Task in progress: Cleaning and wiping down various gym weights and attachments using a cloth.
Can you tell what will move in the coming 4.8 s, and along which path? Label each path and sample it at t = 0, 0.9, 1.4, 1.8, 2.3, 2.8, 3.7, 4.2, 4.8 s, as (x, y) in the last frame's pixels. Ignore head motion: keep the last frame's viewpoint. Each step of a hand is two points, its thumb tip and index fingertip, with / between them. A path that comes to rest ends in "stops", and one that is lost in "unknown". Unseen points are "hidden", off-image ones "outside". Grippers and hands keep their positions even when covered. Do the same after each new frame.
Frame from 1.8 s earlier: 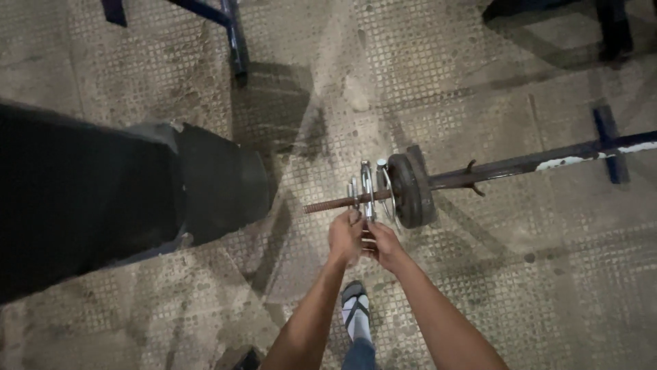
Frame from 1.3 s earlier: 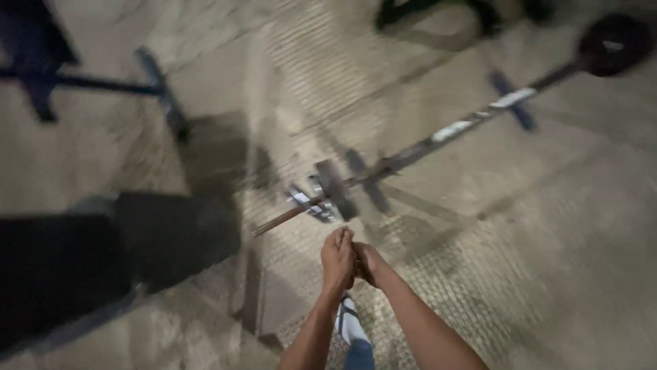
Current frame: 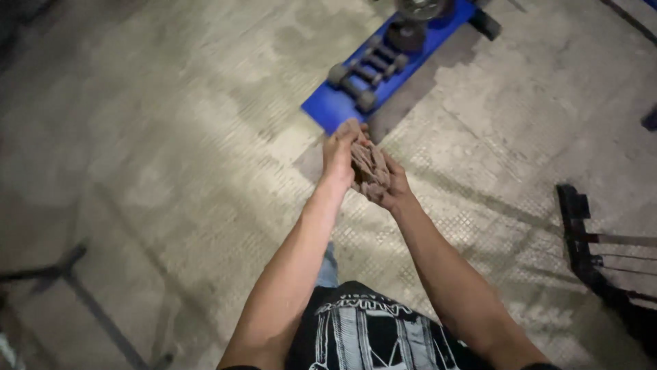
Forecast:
pinkish-beige cloth with red marks: (368, 164) (531, 73) (565, 7) outside outside outside outside outside outside
chrome D-shaped cable handle: hidden (463, 17) (463, 17) (463, 17) (463, 17) (472, 16) outside outside outside
left hand: (354, 131)/(363, 127) (526, 56)/(529, 59) outside outside outside outside outside outside outside
right hand: (384, 150)/(360, 141) (554, 68)/(531, 62) (578, 0)/(556, 5) outside (500, 4)/(495, 10) (483, 9)/(481, 10) outside outside outside

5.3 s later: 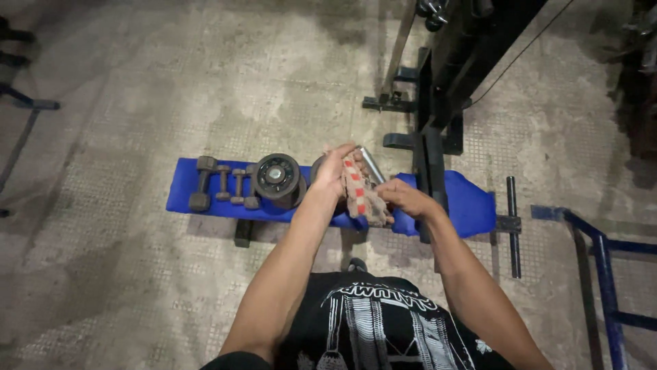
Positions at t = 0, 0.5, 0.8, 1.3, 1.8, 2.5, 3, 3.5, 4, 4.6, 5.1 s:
pinkish-beige cloth with red marks: (359, 193) (333, 210) (333, 209) (270, 210) (225, 242) (141, 266) (99, 301) (94, 275) (67, 286) (52, 292) outside
chrome D-shaped cable handle: (372, 173) (359, 191) (346, 203) (296, 210) (242, 203) (172, 243) (126, 230) (97, 252) (77, 264) (59, 262) outside
left hand: (353, 142)/(353, 148) (336, 167)/(343, 171) (327, 171)/(328, 175) (261, 189)/(263, 179) (217, 213)/(204, 199) (132, 249)/(115, 239) (116, 267)/(97, 247) (33, 255)/(49, 252) (14, 264)/(33, 263) outside/(17, 270) outside
right hand: (376, 194)/(372, 207) (376, 219)/(384, 219) (342, 232)/(335, 219) (314, 198)/(331, 210) (257, 180)/(270, 203) (179, 209)/(197, 226) (122, 197)/(139, 215) (68, 240)/(85, 250) (36, 263)/(65, 270) (40, 275)/(60, 283) outside

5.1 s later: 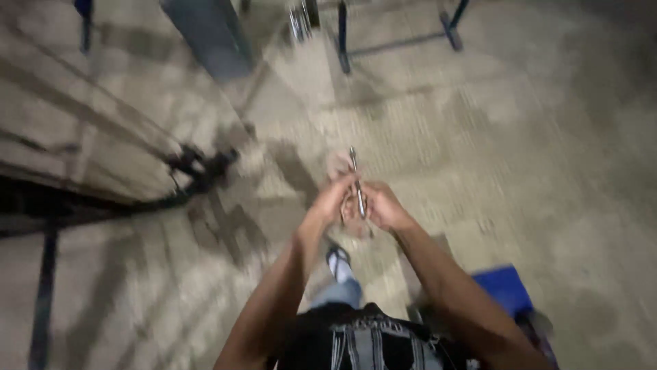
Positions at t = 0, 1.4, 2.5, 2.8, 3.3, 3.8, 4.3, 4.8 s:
pinkish-beige cloth with red marks: (347, 197) outside outside outside outside outside (309, 3) outside
chrome D-shaped cable handle: (357, 185) outside outside outside outside outside outside outside
left hand: (356, 175)/(364, 174) outside outside outside outside outside outside outside
right hand: (360, 181)/(350, 190) outside/(341, 1) outside outside outside outside outside outside

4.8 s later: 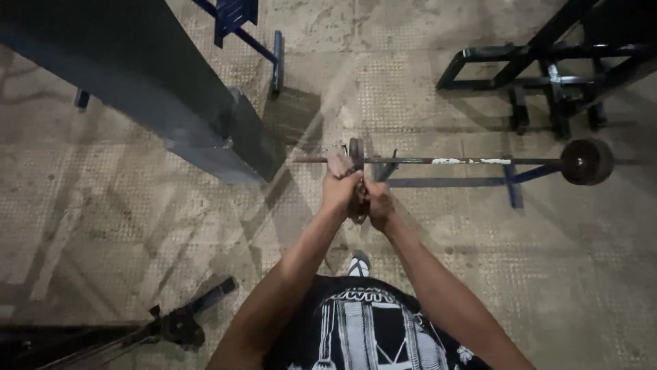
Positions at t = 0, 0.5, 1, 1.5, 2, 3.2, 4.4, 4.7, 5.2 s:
pinkish-beige cloth with red marks: (347, 177) (329, 170) (311, 128) (359, 122) (367, 126) outside outside outside outside
chrome D-shaped cable handle: (361, 190) (329, 148) (319, 124) (364, 109) (371, 105) hidden hidden hidden hidden
left hand: (358, 172)/(351, 165) (336, 158)/(334, 164) (324, 133)/(322, 137) (366, 121)/(360, 119) (373, 133)/(372, 135) outside outside outside outside
right hand: (367, 176)/(354, 186) (344, 158)/(340, 174) (330, 147)/(324, 151) (364, 145)/(360, 149) (379, 153)/(377, 158) outside outside outside outside

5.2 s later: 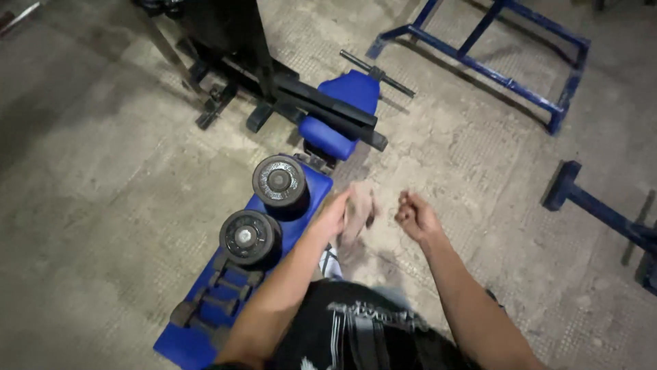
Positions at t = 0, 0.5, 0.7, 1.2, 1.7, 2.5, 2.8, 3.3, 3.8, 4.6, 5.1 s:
pinkish-beige cloth with red marks: (356, 214) (342, 139) (347, 132) (326, 117) (333, 131) (325, 125) (310, 126) (290, 140) (304, 131) (303, 124) (317, 129)
large dumbbell with grey round plates: (281, 186) (281, 186) (281, 186) (281, 186) (281, 186) (281, 186) (281, 186) (281, 186) (310, 166) (309, 162) (326, 172)
left hand: (353, 188)/(366, 189) (344, 132)/(343, 134) (324, 126)/(333, 131) (329, 126)/(304, 124) (328, 136)/(319, 126) (303, 122)/(303, 130) (336, 121)/(304, 120) (293, 137)/(270, 141) (281, 153)/(271, 158) (275, 140)/(266, 145) (293, 160)/(285, 170)
right hand: (410, 191)/(404, 194) (372, 122)/(372, 131) (367, 98)/(368, 105) (354, 131)/(363, 135) (357, 135)/(360, 138) (370, 112)/(371, 125) (377, 121)/(379, 133) (341, 128)/(339, 141) (307, 139)/(306, 119) (303, 131)/(296, 114) (321, 137)/(314, 123)

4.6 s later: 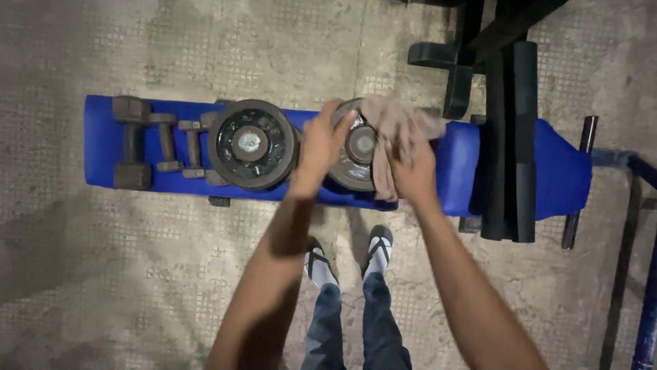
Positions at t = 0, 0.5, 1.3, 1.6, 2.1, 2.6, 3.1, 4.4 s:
pinkish-beige cloth with red marks: (397, 139) (401, 157) (386, 135) (405, 147) (399, 148) (398, 135) (363, 105) (376, 250)
large dumbbell with grey round plates: (362, 145) (365, 170) (368, 163) (378, 168) (365, 145) (362, 142) (351, 142) (341, 207)
left hand: (353, 114)/(341, 101) (340, 154)/(324, 147) (365, 129)/(346, 126) (367, 148)/(350, 139) (345, 119)/(330, 115) (345, 108)/(332, 109) (342, 107)/(329, 106) (349, 175)/(354, 169)
right hand: (388, 145)/(408, 119) (392, 171)/(409, 146) (392, 137)/(391, 123) (397, 155)/(400, 136) (389, 151)/(399, 145) (388, 148)/(398, 132) (350, 103)/(365, 83) (390, 231)/(377, 228)

